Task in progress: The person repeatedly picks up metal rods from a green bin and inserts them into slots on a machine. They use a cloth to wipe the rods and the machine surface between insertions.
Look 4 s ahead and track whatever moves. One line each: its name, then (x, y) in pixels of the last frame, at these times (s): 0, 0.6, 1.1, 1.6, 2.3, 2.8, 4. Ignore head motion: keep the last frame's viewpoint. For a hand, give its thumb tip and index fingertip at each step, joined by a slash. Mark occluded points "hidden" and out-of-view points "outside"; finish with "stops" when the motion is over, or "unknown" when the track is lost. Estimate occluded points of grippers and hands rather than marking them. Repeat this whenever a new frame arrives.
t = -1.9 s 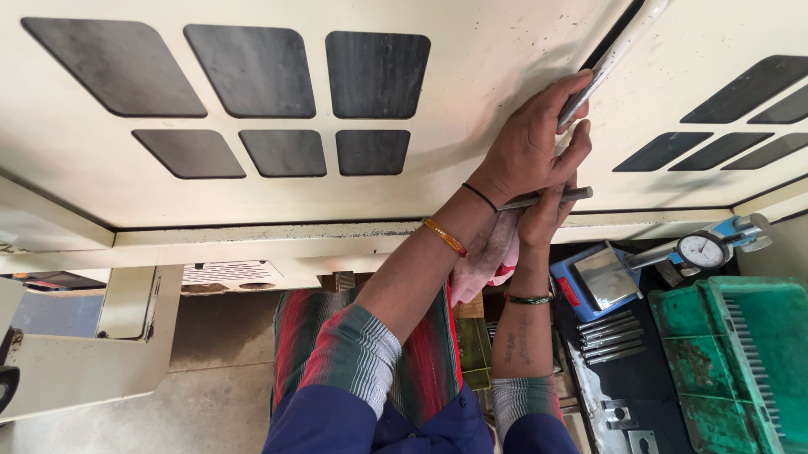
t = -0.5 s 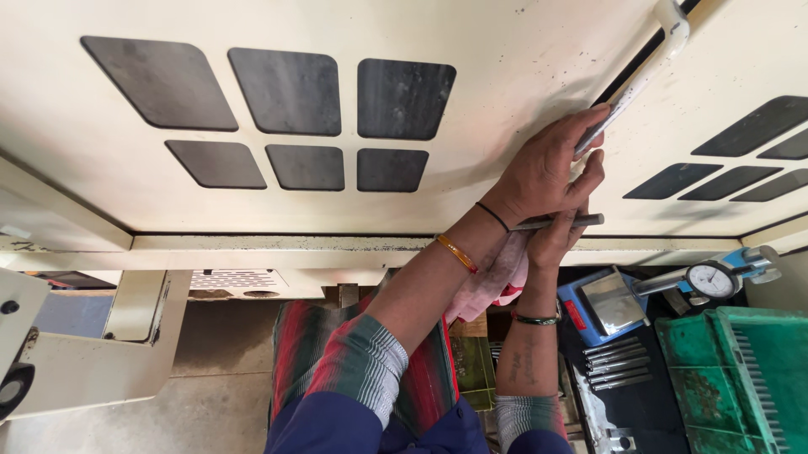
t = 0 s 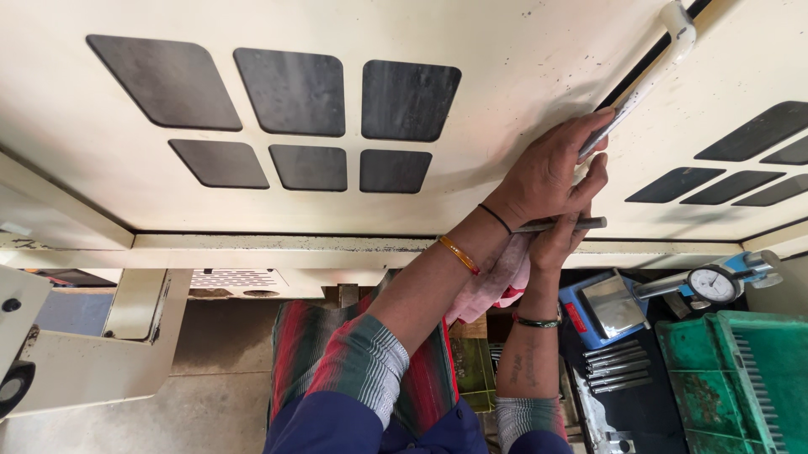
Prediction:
cream sliding machine door with windows and handle: (355, 137) (353, 137) (354, 142) (353, 140) (355, 139) (355, 142) outside
dull steel rod: (563, 224) (563, 224) (563, 228) (563, 226) (564, 226) (563, 226) (333, 104)
left hand: (605, 162)/(607, 110) (605, 162)/(605, 111) (604, 165)/(606, 115) (604, 163)/(608, 113) (604, 164)/(605, 110) (621, 153)/(606, 102) (87, 4)/(101, 19)
right hand: (579, 207)/(568, 187) (578, 208)/(569, 188) (576, 211)/(569, 190) (576, 208)/(566, 191) (576, 206)/(564, 192) (575, 205)/(563, 189) (365, 85)/(366, 84)

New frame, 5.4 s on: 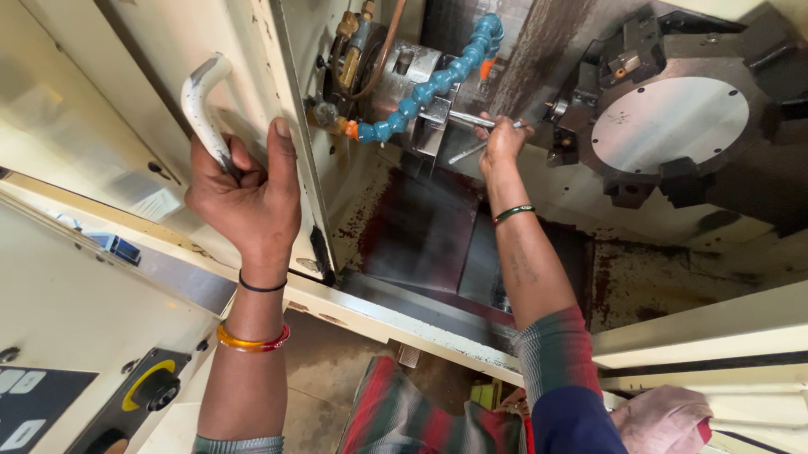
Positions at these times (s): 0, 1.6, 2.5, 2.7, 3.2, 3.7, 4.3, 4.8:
cream sliding machine door with windows and handle: (208, 113) (329, 200) (212, 224) (246, 225) (349, 269) (556, 325) (679, 397) (674, 397)
dull steel rod: (477, 149) hidden (395, 156) (395, 156) hidden hidden hidden hidden
shiny machined steel rod: (477, 121) (465, 171) hidden hidden hidden outside outside outside
left hand: (275, 122)/(248, 154) (291, 107)/(257, 130) (257, 132)/(242, 142) (319, 147)/(304, 161) (508, 239)/(488, 219) (757, 390)/(713, 382) outside outside
right hand: (500, 117)/(519, 115) (474, 123)/(478, 120) (267, 376)/(246, 348) outside/(148, 446) (263, 410)/(238, 389) outside outside outside

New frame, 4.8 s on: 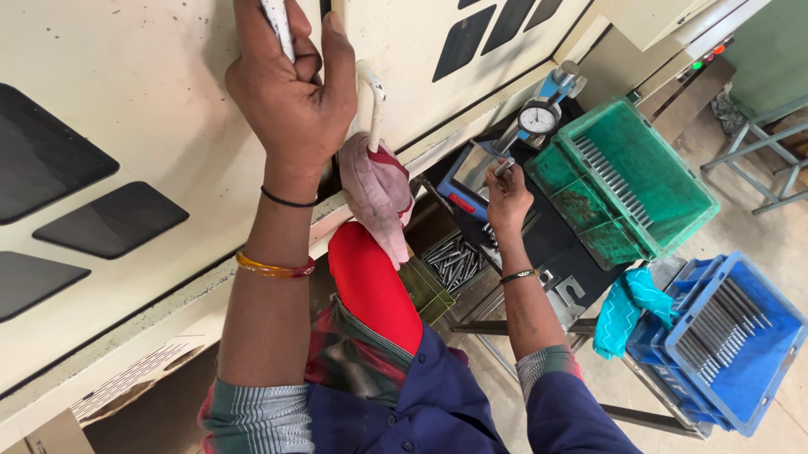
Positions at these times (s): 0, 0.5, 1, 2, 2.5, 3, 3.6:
cream sliding machine door with windows and handle: (139, 158) (138, 149) (136, 144) (128, 141) (132, 143) (192, 129) (241, 185)
shiny machined steel rod: (502, 168) (498, 170) (500, 165) (501, 155) (502, 157) (541, 151) (631, 153)
left hand: (332, 19)/outside (333, 12)/outside (335, 10)/outside (332, 6)/(296, 25) (331, 14)/(298, 32) (312, 33)/(275, 24) (292, 45)/(285, 110)
right hand: (489, 174)/(501, 161) (479, 182)/(489, 174) (479, 180)/(489, 173) (483, 168)/(494, 161) (482, 169)/(495, 163) (523, 160)/(530, 154) (605, 155)/(616, 152)

